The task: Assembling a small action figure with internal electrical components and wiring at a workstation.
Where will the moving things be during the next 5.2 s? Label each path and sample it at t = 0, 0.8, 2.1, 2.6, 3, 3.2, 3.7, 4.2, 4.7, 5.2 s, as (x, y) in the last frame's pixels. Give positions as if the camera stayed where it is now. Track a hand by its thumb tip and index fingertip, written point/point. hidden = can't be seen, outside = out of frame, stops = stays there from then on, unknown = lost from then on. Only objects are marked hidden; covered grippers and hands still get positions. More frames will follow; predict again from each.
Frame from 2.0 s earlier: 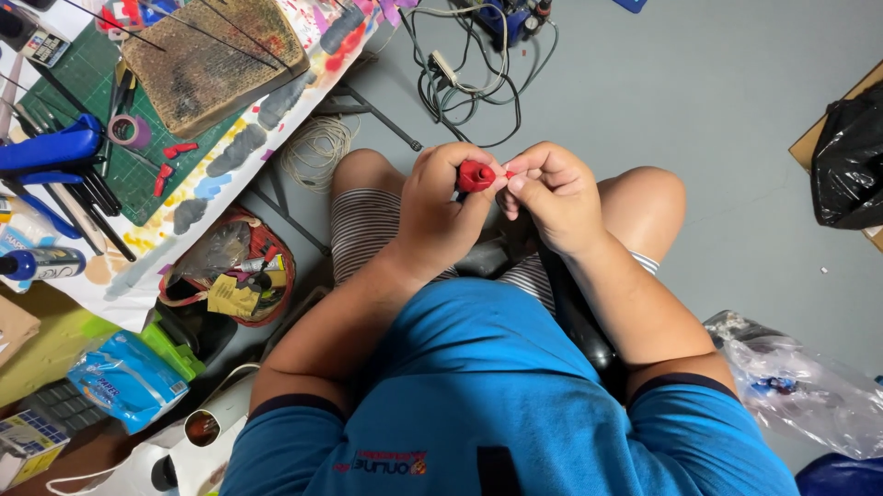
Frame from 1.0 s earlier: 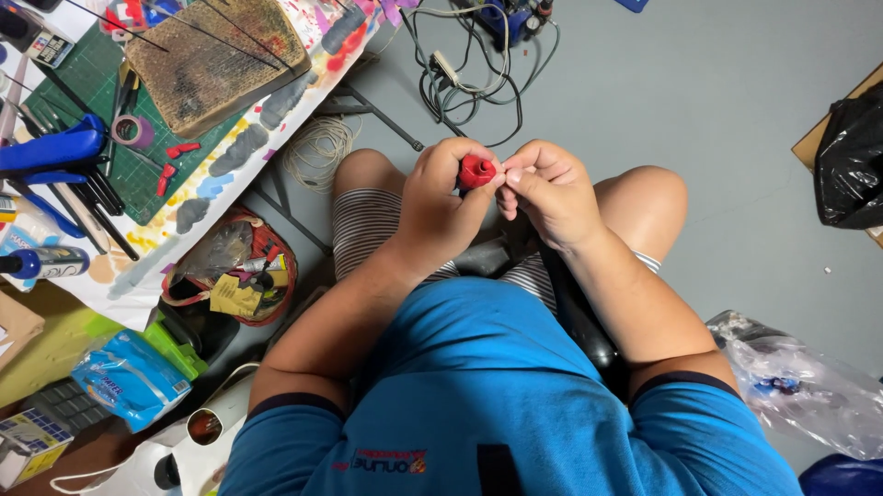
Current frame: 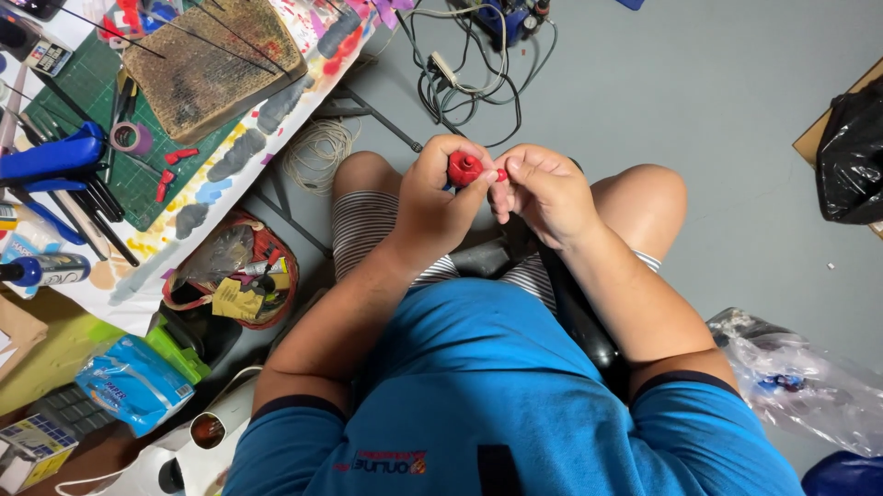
red and blue Spider-Man figure body: (465, 171) (449, 166) (460, 191) (464, 200) (482, 210) (481, 208) (480, 211) (471, 209) (487, 215) (495, 212)
small red shoulder joint piece: (501, 175) (493, 170) hidden (551, 178) (546, 165) (546, 161) hidden hidden hidden hidden
left hand: (488, 172)/(478, 158) (478, 162)/(463, 145) (453, 149)/(497, 144) (466, 154)/(512, 162) (489, 165)/(515, 176) (488, 166)/(514, 178) (491, 159)/(502, 199) (485, 168)/(519, 182) (500, 176)/(527, 197) (491, 186)/(524, 204)
right hand: (510, 160)/(494, 168) (516, 154)/(492, 163) (535, 160)/(525, 163) (508, 181)/(522, 182) (523, 159)/(539, 167) (520, 158)/(540, 161) (546, 137)/(539, 161) (546, 145)/(528, 143) (512, 174)/(513, 181) (516, 164)/(522, 182)

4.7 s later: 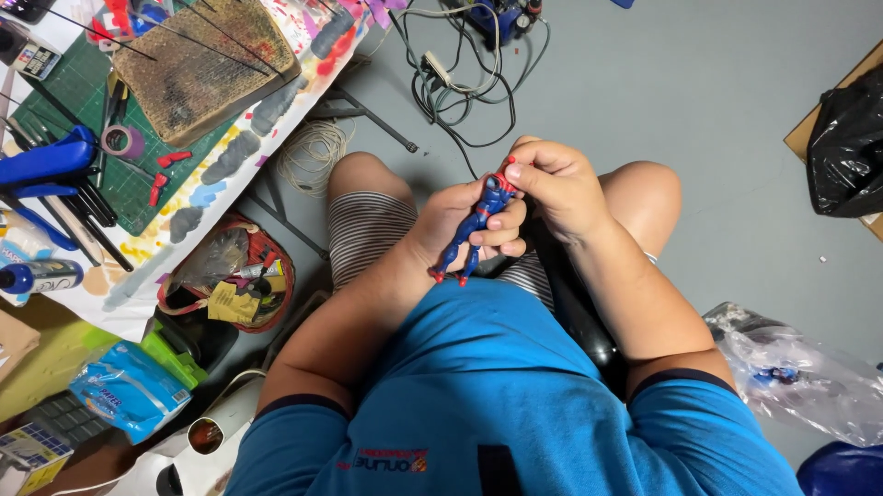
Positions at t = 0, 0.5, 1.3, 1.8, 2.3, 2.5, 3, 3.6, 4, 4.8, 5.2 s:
red and blue Spider-Man figure body: (483, 212) (491, 209) (496, 204) (490, 194) (489, 190) (482, 185) (470, 172) (356, 143) (336, 141) (454, 149) (464, 149)
left hand: (495, 173)/(522, 193) (486, 183)/(519, 201) (488, 185)/(520, 197) (484, 179)/(508, 183) (482, 170)/(506, 176) (475, 165)/(502, 169) (471, 162)/(483, 149) (350, 142)/(362, 125) (330, 140)/(338, 121) (465, 181)/(454, 145) (464, 177)/(457, 151)
right hand: (507, 171)/(508, 178) (511, 161)/(517, 179) (523, 156)/(515, 171) (492, 188)/(497, 160) (494, 174)/(493, 157) (498, 166)/(490, 152) (536, 137)/(519, 141) (511, 141)/(493, 145) (500, 154)/(486, 147) (464, 183)/(468, 184) (471, 178)/(472, 178)

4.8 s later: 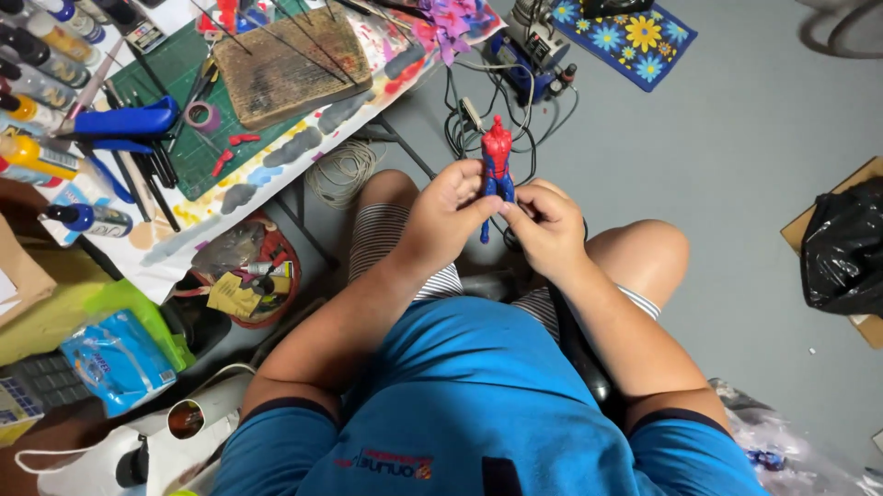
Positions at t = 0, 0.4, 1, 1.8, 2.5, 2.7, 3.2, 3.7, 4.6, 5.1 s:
red and blue Spider-Man figure body: (497, 171) (506, 172) (511, 171) (516, 189) (515, 186) (515, 185) (505, 182) (499, 185) (503, 183) (524, 206)
left hand: (503, 199)/(497, 167) (503, 196)/(500, 173) (504, 192)/(498, 169) (508, 196)/(505, 199) (506, 195)/(506, 198) (505, 196)/(503, 199) (504, 196)/(504, 193) (495, 184)/(496, 197) (504, 193)/(494, 205) (518, 222)/(505, 221)
right hand: (500, 202)/(503, 204) (508, 198)/(509, 198) (511, 198)/(514, 198) (508, 209)/(518, 203) (511, 206)/(515, 207) (511, 206)/(514, 205) (512, 205)/(513, 211) (508, 203)/(509, 204) (511, 203)/(510, 202) (525, 204)/(524, 201)

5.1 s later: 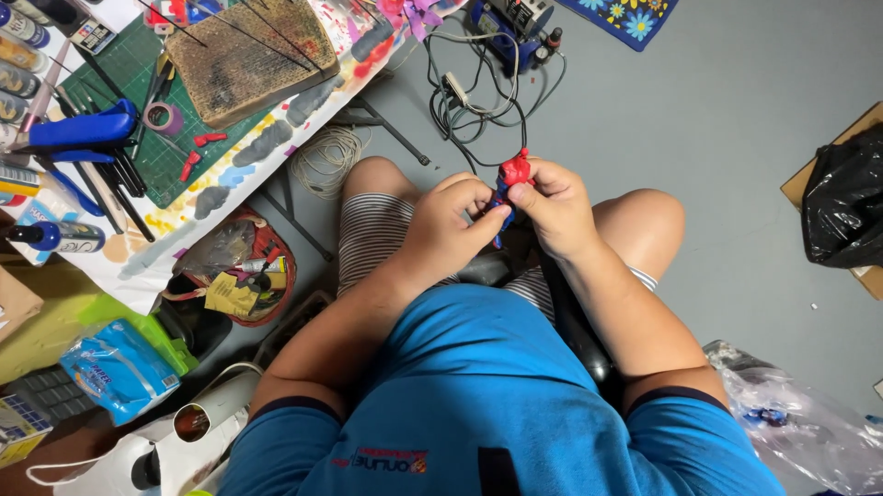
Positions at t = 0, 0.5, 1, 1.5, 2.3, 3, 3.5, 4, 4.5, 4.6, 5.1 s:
red and blue Spider-Man figure body: (508, 189) (509, 185) (504, 195) (503, 194) (496, 189) (447, 179) (451, 188) (456, 190) stops
left hand: (502, 207)/(488, 206) (504, 204)/(497, 200) (504, 208)/(493, 209) (503, 210)/(487, 210) (496, 203)/(483, 199) (446, 179)/(452, 173) (453, 188)/(458, 179) (461, 194)/(460, 188) (462, 195)/(460, 190) (462, 196)/(460, 190) (467, 197)/(468, 190)
right hand: (509, 186)/(508, 183) (507, 188)/(511, 186) (529, 168)/(512, 177) (507, 181)/(505, 182) (527, 159)/(507, 161) (562, 145)/(553, 145) (539, 157)/(533, 152) (537, 162)/(532, 155) (532, 162)/(530, 156) (532, 162)/(531, 155) (540, 163)/(527, 159)

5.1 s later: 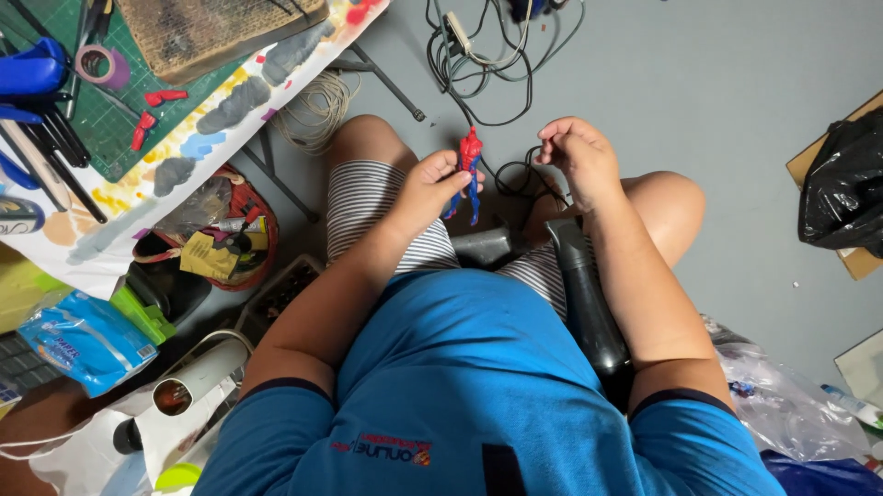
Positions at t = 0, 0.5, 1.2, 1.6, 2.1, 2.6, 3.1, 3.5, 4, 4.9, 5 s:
red and blue Spider-Man figure body: (468, 171) (492, 191) (470, 164) (419, 164) (72, 115) (83, 85) outside outside (184, 5) stops
small red shoulder joint piece: hidden (535, 163) (496, 174) hidden hidden hidden hidden hidden (103, 125) stops
left hand: (473, 175)/(475, 166) (489, 184)/(506, 173) (494, 175)/(489, 171) (440, 170)/(431, 168) (102, 132)/(99, 165) (117, 103)/(102, 108) (226, 22)/outside (221, 11)/outside (221, 25)/(218, 12) outside outside
right hand: (556, 138)/(542, 132) (533, 165)/(531, 150) (503, 174)/(502, 161) (526, 160)/(524, 146) (555, 123)/(551, 122) (561, 117)/(558, 119) (562, 118)/(557, 121) (561, 119)/(558, 120) (558, 120)/(553, 116) (563, 118)/(558, 118) (564, 116)/(560, 116)

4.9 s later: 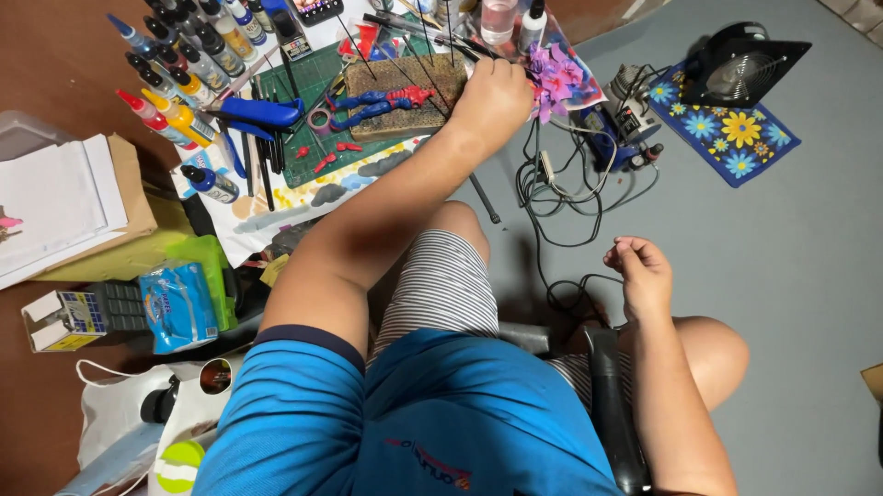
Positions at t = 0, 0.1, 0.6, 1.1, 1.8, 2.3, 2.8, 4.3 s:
red and blue Spider-Man figure body: (386, 101) (386, 101) (386, 101) (386, 101) (472, 168) (552, 262) (561, 260) (560, 288)
thin black rod tool: hidden hidden hidden (617, 245) (609, 262) (591, 262) (591, 261) (585, 282)
left hand: (498, 92)/(509, 101) (494, 94)/(509, 101) (602, 276)/(590, 276) (416, 114)/(417, 79) (478, 190)/(483, 143) (554, 251)/(570, 241) (565, 259)/(569, 243) (569, 272)/(577, 286)
right hand: (623, 244)/(619, 244) (624, 243)/(620, 243) (577, 276)/(592, 246) (625, 250)/(618, 248) (616, 266)/(612, 261) (605, 280)/(608, 272) (603, 275)/(603, 269) (587, 277)/(589, 286)

